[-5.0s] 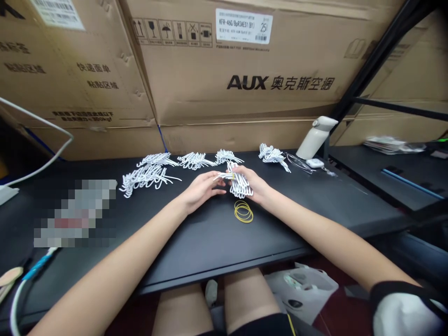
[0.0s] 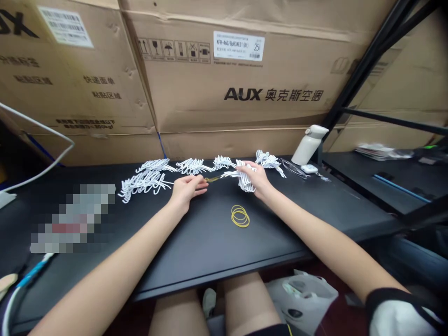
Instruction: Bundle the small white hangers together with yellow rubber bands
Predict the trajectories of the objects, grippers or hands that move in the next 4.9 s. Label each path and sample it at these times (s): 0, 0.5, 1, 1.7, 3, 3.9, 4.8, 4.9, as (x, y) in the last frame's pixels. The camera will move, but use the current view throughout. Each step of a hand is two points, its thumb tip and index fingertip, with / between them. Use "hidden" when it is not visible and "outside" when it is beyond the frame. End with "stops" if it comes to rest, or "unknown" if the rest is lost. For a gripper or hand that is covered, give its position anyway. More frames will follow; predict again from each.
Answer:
bundle of small white hangers: (244, 176) (248, 176) (246, 178) (245, 179) (244, 181) (242, 183) (227, 190) (227, 189)
yellow rubber band: (213, 179) (221, 186) (219, 185) (223, 207) (229, 211) hidden hidden hidden
left hand: (204, 178)/(204, 181) (222, 181)/(218, 185) (225, 189)/(224, 190) (232, 203)/(229, 206) (229, 206)/(227, 209) (235, 196)/(230, 198) (240, 208)/(242, 200) (241, 208)/(241, 203)
right hand: (238, 168)/(240, 165) (244, 166)/(246, 167) (242, 168)/(244, 168) (241, 169)/(243, 170) (239, 170)/(241, 171) (236, 170)/(238, 170) (217, 191)/(220, 179) (217, 192)/(221, 180)

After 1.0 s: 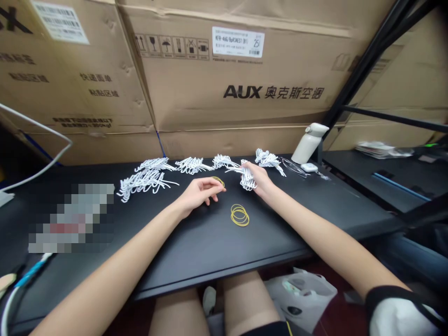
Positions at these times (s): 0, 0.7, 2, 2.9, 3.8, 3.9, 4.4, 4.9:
bundle of small white hangers: (246, 176) (245, 177) (243, 179) (241, 181) (226, 188) (226, 187) (223, 188) (217, 183)
yellow rubber band: (218, 183) (222, 206) (228, 210) hidden hidden hidden hidden hidden
left hand: (225, 187)/(223, 189) (231, 201)/(228, 204) (228, 205)/(226, 207) (235, 194)/(229, 196) (239, 206)/(241, 199) (240, 206)/(240, 201) (233, 205)/(230, 201) (224, 193)/(220, 197)
right hand: (242, 166)/(243, 167) (241, 167)/(243, 168) (239, 169)/(241, 169) (236, 168)/(237, 169) (216, 190)/(219, 178) (216, 191)/(220, 179) (214, 192)/(213, 179) (213, 193)/(220, 175)

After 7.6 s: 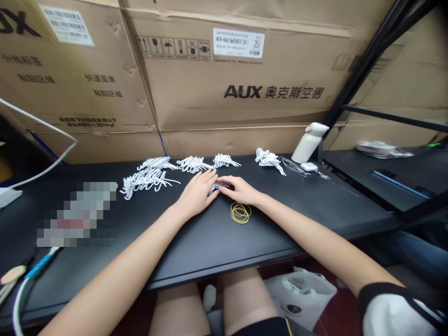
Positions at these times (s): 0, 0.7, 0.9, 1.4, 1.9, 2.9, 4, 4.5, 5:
bundle of small white hangers: (216, 187) (201, 178) (200, 176) (199, 180) (188, 181) stops
bundle of small white hangers: (270, 161) (270, 161) (270, 159) (270, 160) (262, 165) (215, 179) (223, 187) (223, 185) (223, 191)
left hand: (219, 191)/(219, 177) (201, 180)/(203, 172) (200, 178)/(200, 171) (205, 181)/(201, 176) (207, 180)/(203, 172) (225, 190)/(222, 186) (235, 200)/(228, 199) (232, 197)/(225, 197) (234, 202)/(220, 200)
right hand: (220, 189)/(213, 181) (247, 163)/(245, 158) (264, 159)/(267, 152) (266, 161)/(276, 157) (258, 167)/(266, 161) (223, 186)/(221, 180) (226, 185)/(230, 189) (231, 165)/(236, 172) (227, 173)/(233, 179)

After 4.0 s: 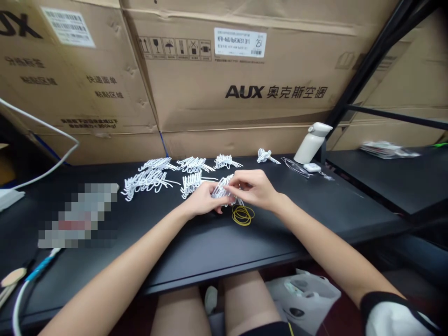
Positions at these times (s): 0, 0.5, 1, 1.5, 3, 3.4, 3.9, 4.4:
bundle of small white hangers: (225, 189) (225, 187) (225, 194) (223, 189) (206, 177) (209, 180) (207, 178) (211, 183)
yellow rubber band: hidden hidden hidden hidden (228, 178) (227, 183) (230, 184) (229, 190)
left hand: (237, 201)/(230, 201) (234, 199)/(226, 198) (236, 203)/(222, 202) (225, 199)/(221, 200) (219, 177)/(218, 174) (220, 179)/(222, 177) (219, 178)/(216, 180) (224, 185)/(221, 183)
right hand: (227, 186)/(232, 190) (232, 166)/(238, 173) (229, 175)/(235, 180) (228, 171)/(233, 177) (230, 169)/(234, 176) (227, 172)/(226, 176) (230, 185)/(229, 182) (224, 187)/(223, 182)

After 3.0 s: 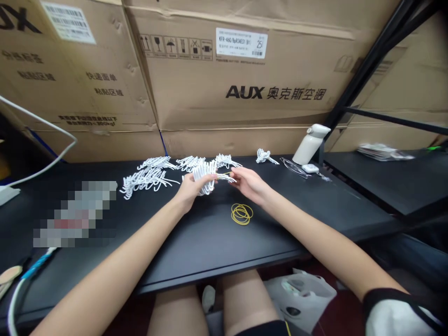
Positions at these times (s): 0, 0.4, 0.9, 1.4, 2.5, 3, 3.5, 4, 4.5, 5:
bundle of small white hangers: (206, 175) (209, 179) (207, 177) (211, 181) (185, 165) (186, 165) (190, 166) (192, 166) (210, 179) (214, 184)
yellow rubber band: (228, 177) (227, 182) (229, 183) (228, 189) (236, 183) (233, 186) (226, 192) (233, 209) hidden hidden
left hand: (219, 176)/(218, 173) (220, 178)/(222, 176) (219, 177)/(216, 179) (224, 184)/(220, 182) (194, 160)/(199, 156) (197, 161)/(200, 157) (200, 163)/(203, 158) (203, 165)/(204, 160) (222, 179)/(220, 176) (226, 186)/(219, 190)
right hand: (230, 169)/(234, 175) (227, 172)/(226, 175) (230, 184)/(229, 181) (224, 186)/(223, 181) (231, 182)/(233, 174) (229, 185)/(229, 180) (229, 187)/(229, 185) (238, 204)/(236, 200) (238, 167)/(240, 167) (226, 189)/(224, 189)

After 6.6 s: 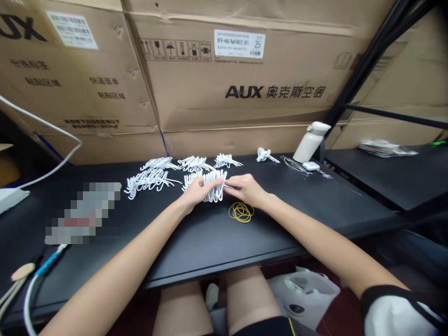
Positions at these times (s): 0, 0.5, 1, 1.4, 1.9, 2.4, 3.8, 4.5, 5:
bundle of small white hangers: (214, 185) (215, 184) (215, 184) (216, 184) (215, 185) (216, 181) (230, 173) stops
left hand: (224, 181)/(224, 182) (225, 183)/(224, 182) (224, 179)/(225, 181) (225, 183)/(224, 182) (221, 174)/(225, 185) (216, 169)/(226, 178) (228, 186)/(227, 184) stops
right hand: (224, 189)/(223, 192) (224, 188)/(226, 193) (224, 187)/(228, 193) (224, 189)/(229, 193) (224, 186)/(227, 193) (227, 182)/(230, 189) (237, 175)/(241, 180) (243, 178)/(238, 168) (234, 182)/(224, 172)

